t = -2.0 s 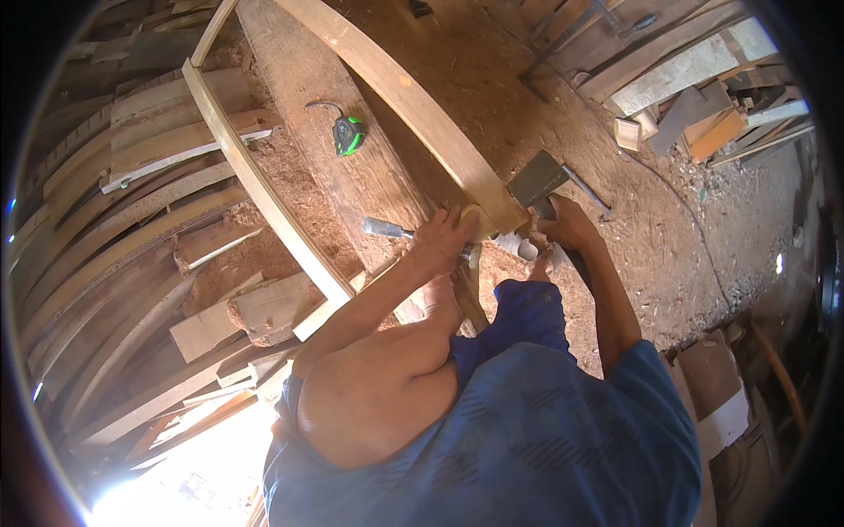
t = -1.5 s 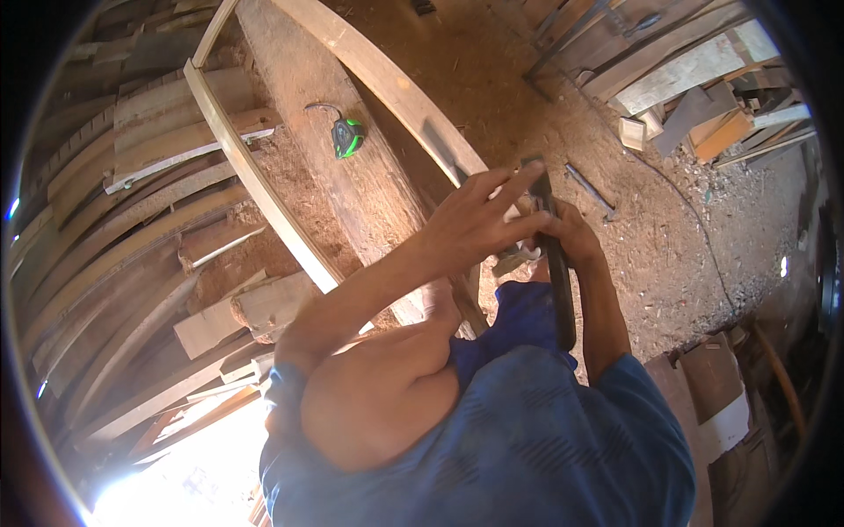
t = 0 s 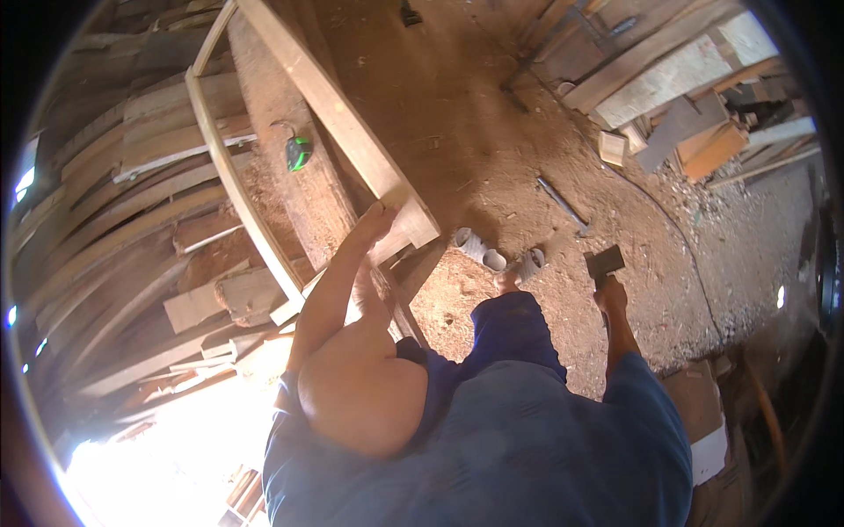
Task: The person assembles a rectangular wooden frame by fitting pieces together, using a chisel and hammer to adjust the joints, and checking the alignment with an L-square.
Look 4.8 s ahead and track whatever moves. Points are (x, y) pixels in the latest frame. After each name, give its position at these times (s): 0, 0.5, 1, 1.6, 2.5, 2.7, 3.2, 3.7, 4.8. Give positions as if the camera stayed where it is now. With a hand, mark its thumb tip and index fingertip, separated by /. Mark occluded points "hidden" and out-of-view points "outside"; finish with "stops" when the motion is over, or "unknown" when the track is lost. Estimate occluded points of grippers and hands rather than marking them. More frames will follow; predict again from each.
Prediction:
dark wooden mallet: (605, 270) (594, 292) (586, 292) (594, 274) (542, 55) outside outside (311, 16) outside
large rectangular wooden frame: (336, 116) (334, 122) (332, 121) (322, 95) (308, 61) (285, 55) (292, 47) (272, 31) (269, 9)
left hand: (397, 204)/(393, 208) (395, 202)/(396, 207) (389, 200)/(387, 202) (410, 204)/(409, 208) (420, 204)/(383, 198) (405, 167)/(350, 165) (313, 56)/(291, 64) (304, 55)/(297, 73) (224, 114)/(212, 127)
right hand: (598, 291)/(600, 280) (583, 307)/(582, 288) (580, 313)/(585, 305) (580, 273)/(580, 268) (530, 54)/(537, 57) outside outside (288, 18)/(303, 15) outside

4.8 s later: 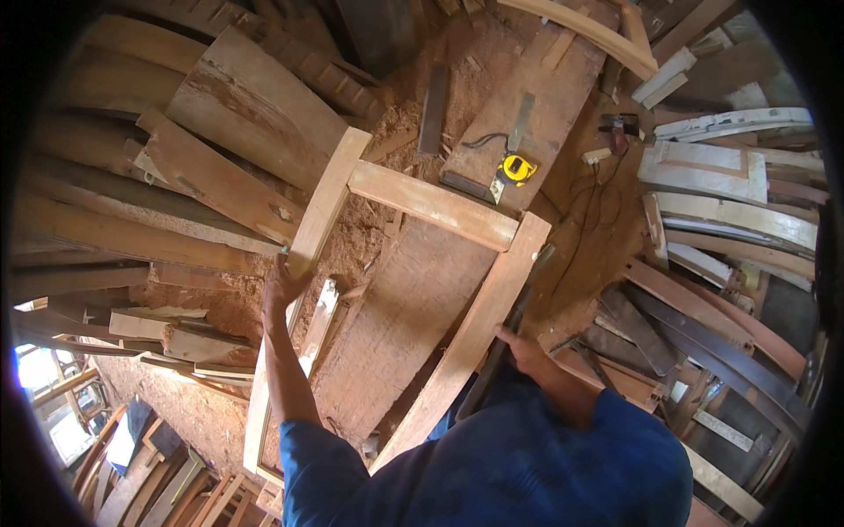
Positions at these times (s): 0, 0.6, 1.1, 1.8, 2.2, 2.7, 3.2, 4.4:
dark wooden mallet: (510, 327) (527, 317) (528, 316) (573, 283) (554, 220) (542, 226) (545, 219) (559, 165)
large rectangular wooden frame: (455, 369) (441, 388) (443, 386) (458, 379) (466, 369) (459, 385) stops
left hand: (306, 270)/(283, 254) (359, 183)/(315, 185) (347, 194)/(308, 192) (354, 199)/(325, 187) (368, 199)/(333, 184) (371, 197)/(346, 188) (367, 199)/(337, 190) (363, 192)/(343, 188)
right hand: (496, 329)/(494, 318) (513, 306)/(513, 295) (513, 301)/(512, 287) (561, 271)/(569, 260) (557, 253)/(565, 228) (550, 256)/(553, 231) (553, 252)/(557, 226) (529, 265)/(529, 239)

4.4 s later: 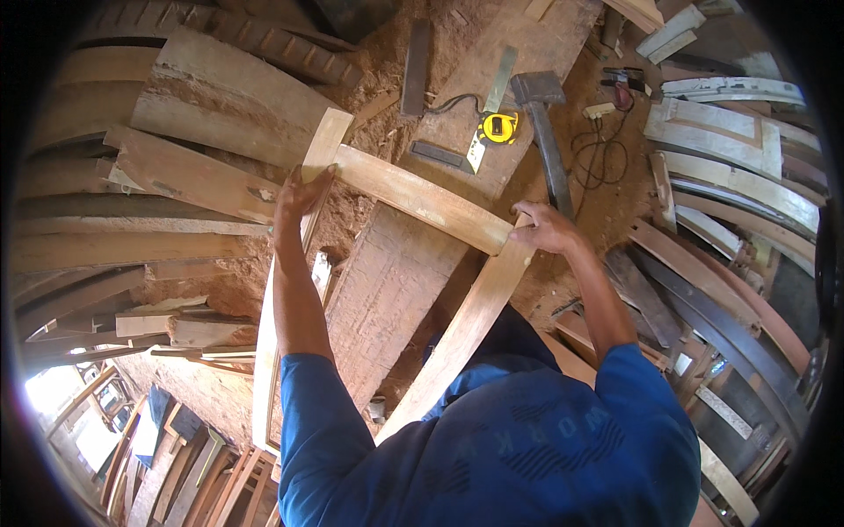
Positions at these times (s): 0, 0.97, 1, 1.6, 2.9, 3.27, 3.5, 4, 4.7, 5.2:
dark wooden mallet: (545, 129) (545, 129) (545, 129) (549, 131) (545, 93) stops
large rectangular wooden frame: (455, 345) (468, 340) (467, 340) (404, 426) stops
green and black tape measure: hidden hidden hidden (328, 428) (328, 428) (326, 425) (329, 417) (339, 408) stops
left hand: (331, 169)/(313, 166) (335, 169)/(313, 164) (334, 168)/(312, 163) (339, 223)/(311, 212) (408, 309)/(377, 289) (343, 413)/(314, 418) (340, 409)/(317, 412) (360, 397)/(322, 401) (350, 403)/(324, 389) (334, 384)/(311, 372)
right hand: (513, 237)/(515, 207) (520, 237)/(522, 208) (521, 237)/(522, 208) (550, 183)/(566, 144) (521, 290)/(522, 287) (479, 324)/(482, 322) (469, 327)/(471, 325) (473, 328)/(474, 327) (487, 430)/(485, 431) (504, 444)/(506, 444)

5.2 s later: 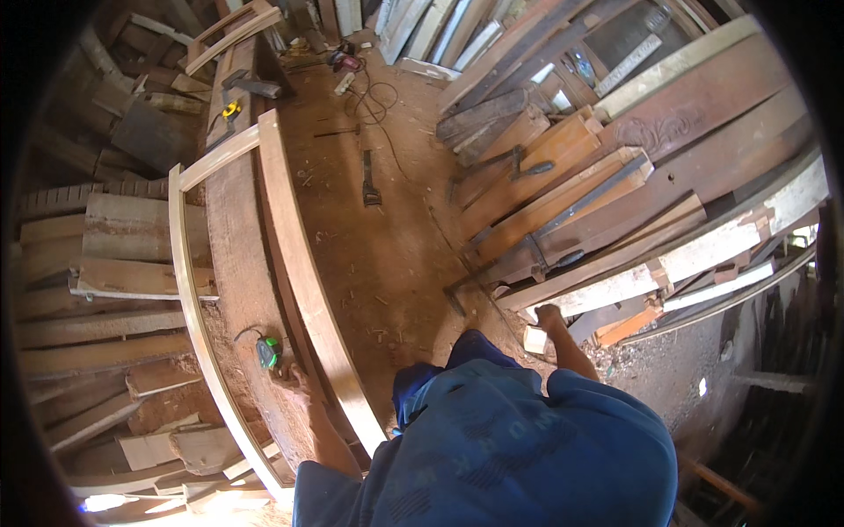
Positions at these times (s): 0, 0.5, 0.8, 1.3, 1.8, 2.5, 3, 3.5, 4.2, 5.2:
long steel bar clamp: (547, 227) (554, 228) (553, 235) (528, 277) (535, 292) (433, 264) (369, 396) (354, 415) (352, 408) (354, 404)
left hand: (292, 365)/(269, 368) (365, 364)/(355, 362) (453, 404)/(443, 400) (462, 416)/(455, 416) (468, 377)/(459, 372) (315, 308)/(258, 337) (264, 461)/(256, 465) (262, 467)/(258, 466) (257, 466)/(254, 464) (260, 464)/(253, 460)
right hand: (535, 316)/(536, 314) (573, 232)/(575, 218) (566, 227)/(564, 214) (532, 277)/(539, 279) (559, 304)/(565, 306) (541, 316)/(537, 305) (452, 404)/(473, 392) (414, 422)/(433, 404) (409, 406)/(407, 382) (395, 404)/(397, 382)

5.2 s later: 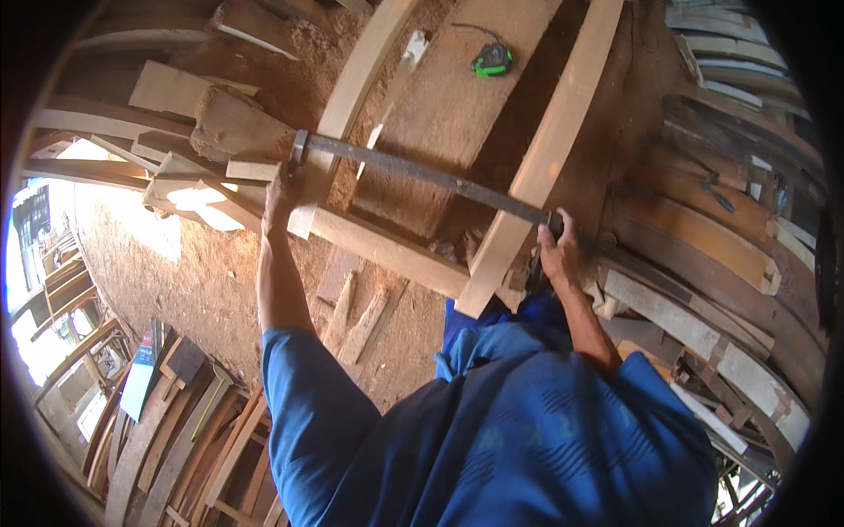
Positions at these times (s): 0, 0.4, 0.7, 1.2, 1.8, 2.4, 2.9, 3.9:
long steel bar clamp: (468, 191) (473, 193) (470, 191) (473, 192) (473, 194) (474, 195) (475, 195) (492, 199)
left hand: (301, 168)/(291, 161) (306, 163)/(298, 157) (301, 156)/(299, 158) (300, 154)/(307, 160) (296, 154)/(302, 169) (295, 151)/(302, 169) (296, 152)/(302, 168) (470, 302)/(461, 288)
right hand: (542, 225)/(558, 209) (547, 231)/(557, 218) (543, 230)/(556, 219) (561, 268)/(577, 248) (534, 296)/(548, 284) (542, 296)/(555, 286) stops

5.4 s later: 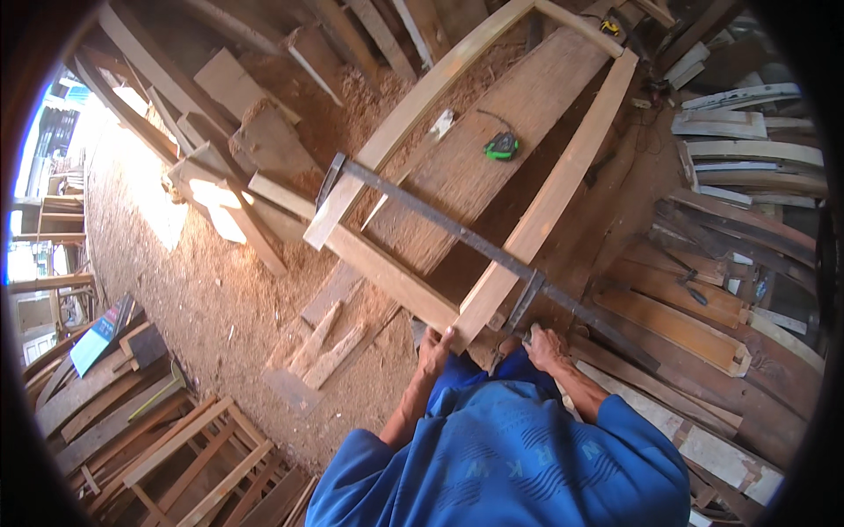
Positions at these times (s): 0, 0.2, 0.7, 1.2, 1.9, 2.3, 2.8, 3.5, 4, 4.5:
large rectangular wooden frame: (564, 178) (566, 179) (563, 184) (569, 177) (523, 188) (524, 167) (538, 165) (537, 132) (522, 143) (517, 152)
long steel bar clamp: (488, 248) (490, 251) (485, 240) (489, 243) (511, 271) (494, 258) (509, 263) (484, 262) (480, 255) (486, 266)
left hand: (451, 328)/(448, 322) (451, 328)/(448, 323) (452, 319)/(445, 313) (451, 317)/(449, 312) (427, 313)/(432, 318) (412, 299)/(417, 297) (413, 300)/(420, 303) (461, 342)/(460, 339) (553, 310)/(561, 308) (562, 319)/(560, 324)
right hand: (524, 345)/(535, 336) (526, 351)/(535, 340) (521, 351)/(529, 338) (522, 349)/(532, 329) (509, 413)/(512, 417) (599, 357)/(601, 353) (621, 347)/(631, 344) (576, 350)/(577, 345) (585, 349)/(588, 351) (599, 366)/(592, 358)

